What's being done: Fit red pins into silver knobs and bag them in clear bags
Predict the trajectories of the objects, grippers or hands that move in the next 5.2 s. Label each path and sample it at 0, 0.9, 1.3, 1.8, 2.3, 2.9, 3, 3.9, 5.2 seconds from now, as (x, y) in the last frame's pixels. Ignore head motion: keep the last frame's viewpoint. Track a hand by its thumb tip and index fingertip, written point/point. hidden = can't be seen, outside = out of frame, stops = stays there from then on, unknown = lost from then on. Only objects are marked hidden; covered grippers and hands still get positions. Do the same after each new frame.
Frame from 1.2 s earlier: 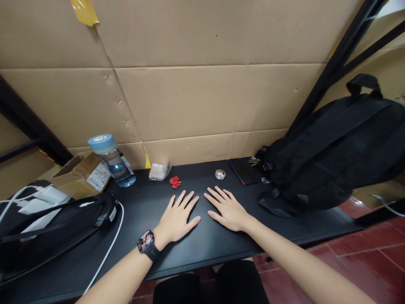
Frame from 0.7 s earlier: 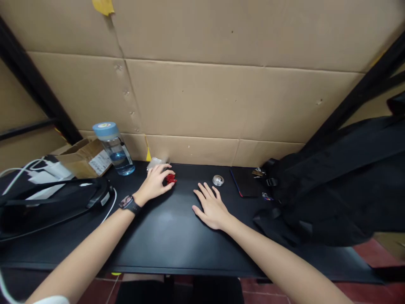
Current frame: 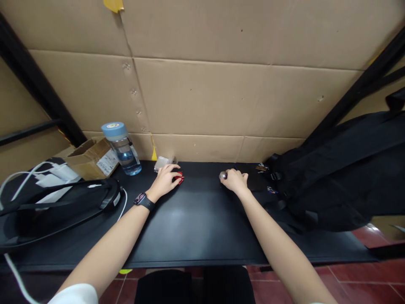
silver knob: (223, 176) (216, 181) (202, 188) (201, 187) (199, 191) stops
red pin: (181, 179) (191, 182) (192, 185) (193, 184) (196, 188) stops
left hand: (181, 179)/(182, 179) (191, 184)/(191, 185) (192, 187)/(191, 185) (192, 186)/(193, 185) (195, 188)/(197, 182) (196, 193)/(196, 190) (196, 193)/(196, 191) (197, 193)/(198, 193) (197, 190)/(197, 191)
right hand: (223, 179)/(225, 178) (215, 186)/(216, 177) (202, 197)/(199, 181) (199, 195)/(199, 181) (197, 205)/(196, 186) stops

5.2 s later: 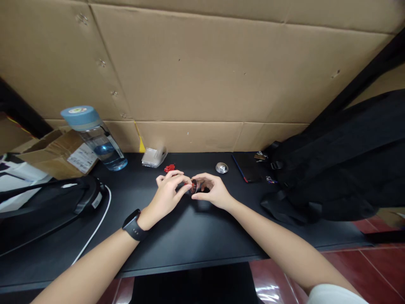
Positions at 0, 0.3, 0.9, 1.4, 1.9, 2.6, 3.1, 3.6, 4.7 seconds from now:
right hand: (192, 200)/(193, 181) (193, 199)/(193, 180) (193, 200)/(192, 180) (192, 202)/(191, 182) (192, 201)/(191, 182) (194, 199)/(190, 180) (191, 197)/(189, 181) (189, 199)/(189, 180) (197, 188)/(194, 189)

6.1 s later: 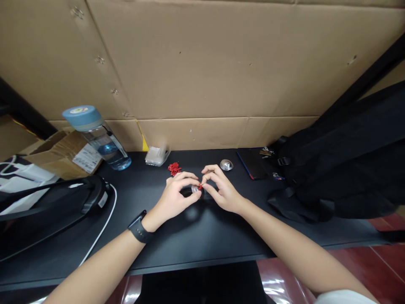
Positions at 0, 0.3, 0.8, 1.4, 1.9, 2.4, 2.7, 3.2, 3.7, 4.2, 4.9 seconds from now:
silver knob: (196, 190) (200, 195) (204, 204) stops
silver knob: (226, 165) (226, 165) (226, 164) (225, 165) (225, 164) (226, 164) (226, 164) (225, 163) (223, 160) (213, 165) (197, 179)
red pin: (201, 187) (201, 188) (205, 202) stops
red pin: hidden hidden hidden hidden hidden hidden hidden hidden (184, 167) (190, 175) (193, 180)
left hand: (199, 191)/(201, 188) (200, 190)/(201, 190) (206, 199)/(208, 200) (178, 170)/(180, 170) (175, 170)/(177, 171) (178, 169)/(179, 171) (179, 169)/(180, 169) (180, 171)/(181, 171) (183, 168)/(185, 170) (191, 177)/(192, 177) (197, 181)/(192, 173)
right hand: (205, 185)/(203, 185) (203, 187)/(203, 186) (223, 167)/(220, 162) (224, 166)/(223, 162) (223, 166)/(223, 162) (224, 166)/(223, 162) (224, 166)/(224, 162) (224, 166)/(223, 163) (222, 164)/(222, 159) (213, 173)/(211, 165) (199, 191)/(198, 175)

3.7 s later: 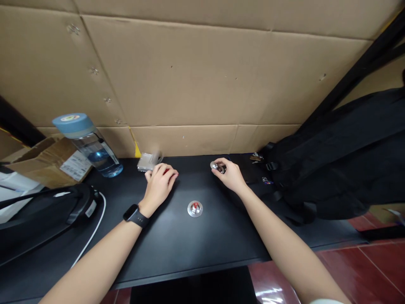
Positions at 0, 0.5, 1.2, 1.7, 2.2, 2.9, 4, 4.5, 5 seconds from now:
silver knob: (215, 166) (205, 172) (186, 187) (186, 188) (186, 189) (204, 194) (201, 202) stops
silver knob: hidden hidden (217, 172) (217, 172) (217, 172) (217, 172) (218, 170) (217, 171) (204, 172)
red pin: (177, 173) (183, 181) (185, 186) (186, 186) (189, 187) (206, 190) (205, 197) stops
red pin: hidden hidden hidden hidden hidden (174, 182) (176, 183) (181, 182) (183, 183)
left hand: (176, 175)/(177, 176) (183, 183)/(184, 183) (188, 187)/(184, 180) (186, 188)/(182, 183) (182, 185)/(184, 186) (174, 186)/(176, 183) (175, 183)/(176, 186) (181, 184)/(181, 182) (182, 183)/(183, 184)
right hand: (214, 170)/(214, 165) (205, 179)/(203, 171) (191, 197)/(189, 181) (189, 195)/(191, 186) (192, 188)/(191, 191) (206, 189)/(208, 193) (218, 173)/(217, 166) (218, 174)/(217, 169) (205, 177)/(206, 168)

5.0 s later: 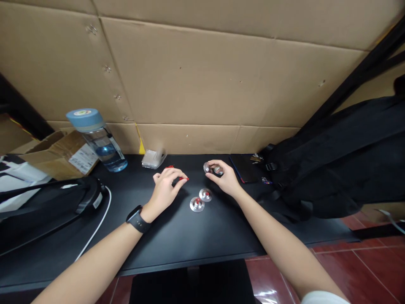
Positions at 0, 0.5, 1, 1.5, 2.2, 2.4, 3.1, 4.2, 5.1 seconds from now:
silver knob: (208, 168) (192, 180) (191, 182) (194, 183) (192, 186) (191, 187) (191, 187) (196, 184) (219, 168)
red pin: (186, 179) (189, 183) (189, 183) (194, 184) (195, 185) (195, 186) (194, 185) (194, 185) (168, 174)
left hand: (186, 178)/(186, 180) (190, 183)/(191, 184) (189, 184)/(190, 184) (190, 183)/(191, 180) (195, 189)/(196, 186) (193, 187)/(194, 186) (194, 187)/(194, 188) (194, 187)/(194, 187) (168, 174)/(167, 176)
right hand: (207, 174)/(208, 165) (192, 192)/(194, 180) (191, 190)/(194, 184) (197, 185)/(196, 187) (198, 186)/(197, 187) (198, 186)/(197, 188) (195, 188)/(195, 187) (197, 181)/(197, 183) (219, 171)/(221, 166)

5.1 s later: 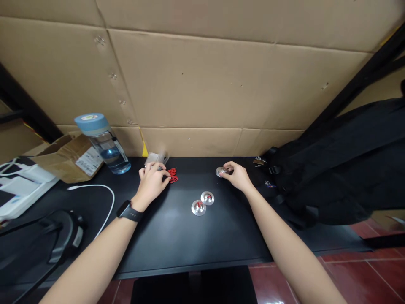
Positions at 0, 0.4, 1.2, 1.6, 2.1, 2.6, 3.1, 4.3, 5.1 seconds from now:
silver knob: (199, 208) (199, 208) (199, 208) (199, 208) (199, 208) (200, 209) (200, 208) (194, 187) (207, 179)
silver knob: (207, 198) (207, 198) (207, 198) (207, 198) (207, 198) (207, 196) (208, 195) (198, 185) (209, 179)
red pin: (199, 204) (199, 204) (199, 204) (199, 204) (199, 204) (199, 205) (199, 206) (191, 185) (203, 180)
red pin: (208, 197) (208, 197) (208, 197) (208, 197) (209, 195) (209, 192) (210, 193) (201, 185) (214, 178)
small clear plastic bag: hidden hidden (154, 159) (165, 154) (195, 177) stops
left hand: (170, 177)/(169, 179) (158, 168)/(155, 165) (142, 158)/(143, 159) (170, 165)/(170, 164) (189, 190)/(190, 189) (200, 210)/(203, 207) (200, 206)/(203, 208) (190, 185)/(191, 184) (190, 196)/(192, 186)
right hand: (221, 174)/(224, 169) (219, 174)/(219, 171) (221, 171)/(221, 167) (219, 172)/(215, 167) (214, 197)/(206, 197) (210, 194)/(208, 196) (211, 193)/(211, 197) (200, 184)/(200, 185) (207, 186)/(205, 174)

